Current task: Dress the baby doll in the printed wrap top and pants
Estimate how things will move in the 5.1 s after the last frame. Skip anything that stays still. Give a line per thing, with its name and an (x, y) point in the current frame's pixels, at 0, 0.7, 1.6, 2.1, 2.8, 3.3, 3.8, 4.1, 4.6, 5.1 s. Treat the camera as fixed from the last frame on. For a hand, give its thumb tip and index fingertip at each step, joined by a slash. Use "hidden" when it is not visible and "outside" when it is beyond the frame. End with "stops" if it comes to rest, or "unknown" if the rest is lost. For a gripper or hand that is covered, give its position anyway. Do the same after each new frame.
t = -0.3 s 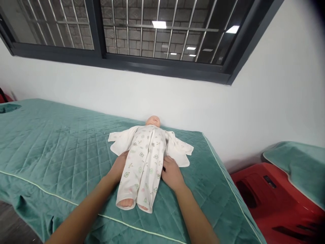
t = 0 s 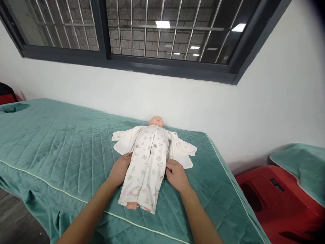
white printed baby pants: (146, 167) (151, 167) (150, 168) (151, 166) (152, 166) (150, 167) (151, 162) (151, 162) (151, 166) (151, 166)
left hand: (135, 163)/(141, 160) (141, 162)/(145, 150) (140, 153)/(141, 147) (148, 148)/(146, 144) (139, 151)/(140, 144) (140, 156)/(145, 154) (136, 150)/(139, 145) (136, 143)/(138, 139) (124, 137)/(123, 134) (126, 136)/(125, 135)
right hand: (169, 168)/(164, 173) (167, 164)/(162, 169) (172, 156)/(170, 152) (168, 157)/(169, 148) (170, 159)/(169, 150) (163, 164)/(158, 161) (139, 200)/(131, 189) (150, 198)/(142, 194) (159, 192)/(154, 190) (183, 153)/(185, 158)

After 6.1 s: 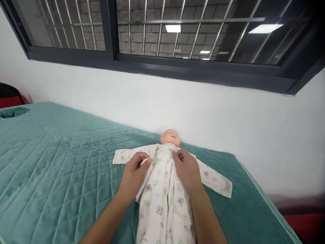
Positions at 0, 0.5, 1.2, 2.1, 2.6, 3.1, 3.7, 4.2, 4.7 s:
white printed wrap top: (165, 169) (167, 177) (170, 179) (169, 184) stops
left hand: (150, 158)/(149, 161) (170, 145)/(173, 150) (170, 143)/(172, 146) (169, 148)/(170, 152) (174, 147)/(173, 148) (171, 149)/(173, 150) (168, 148)/(169, 151) (169, 148)/(169, 152) (174, 146)/(170, 153)
right hand: (174, 151)/(177, 159) (176, 151)/(179, 153) (179, 150)/(176, 151) (172, 153)/(173, 149) (173, 153)/(171, 150) stops

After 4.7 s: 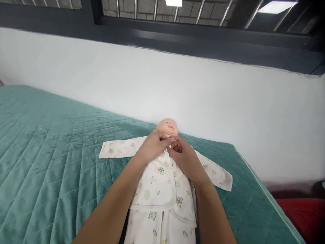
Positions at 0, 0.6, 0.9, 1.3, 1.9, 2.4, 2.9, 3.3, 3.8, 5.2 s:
left hand: (172, 137)/(168, 146) (168, 141)/(171, 139) (168, 141)/(171, 142) (166, 139)/(168, 141) (167, 139)/(172, 138) (166, 143)/(171, 138) (167, 140)/(170, 137) (166, 138)/(172, 138) (165, 137)/(169, 136) (168, 150)/(169, 151)
right hand: (169, 148)/(168, 139) (175, 142)/(172, 139) (178, 144)/(173, 141) (179, 145)/(172, 144) (180, 145)/(170, 143) (178, 144)/(169, 140) (178, 145)/(169, 142) (177, 146)/(167, 144) (181, 147)/(174, 144) (176, 155)/(171, 151)

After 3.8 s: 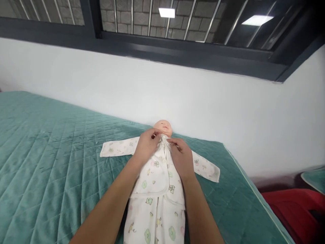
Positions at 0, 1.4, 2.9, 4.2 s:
left hand: (160, 135)/(163, 134) (163, 146)/(163, 147) (162, 150)/(159, 144) (159, 148)/(158, 150)
right hand: (174, 143)/(167, 140) (169, 149)/(165, 147) (161, 154)/(162, 148) (167, 163)/(171, 167)

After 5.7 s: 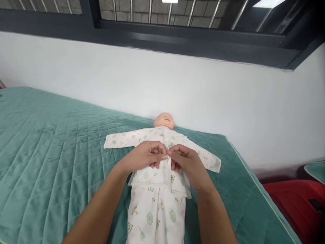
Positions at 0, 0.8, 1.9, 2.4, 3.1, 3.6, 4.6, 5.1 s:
left hand: (169, 155)/(164, 157) (169, 156)/(166, 154) (168, 156)/(169, 149) (163, 158)/(171, 147) (163, 158)/(169, 149) (161, 145)/(160, 144) (154, 145)/(166, 140) (168, 136)/(168, 126)
right hand: (168, 149)/(169, 156) (169, 147)/(169, 156) (171, 147)/(168, 156) (170, 146)/(168, 155) (169, 149)/(168, 152) (186, 142)/(184, 144) (172, 146)/(169, 142) (168, 146)/(169, 135)

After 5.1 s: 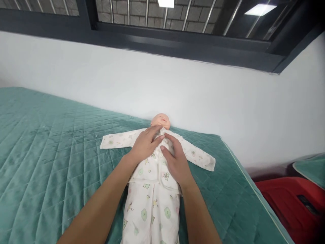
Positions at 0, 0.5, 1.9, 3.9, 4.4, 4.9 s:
left hand: (163, 135)/(164, 126) (160, 136)/(163, 129) (111, 146)/(109, 134) (98, 146)/(106, 137) (97, 143)/(104, 136) (104, 141)/(109, 137)
right hand: (163, 145)/(165, 135) (161, 136)/(160, 131) (202, 164)/(205, 154) (218, 155)/(218, 147) (217, 157)/(215, 152) (212, 159)/(207, 152)

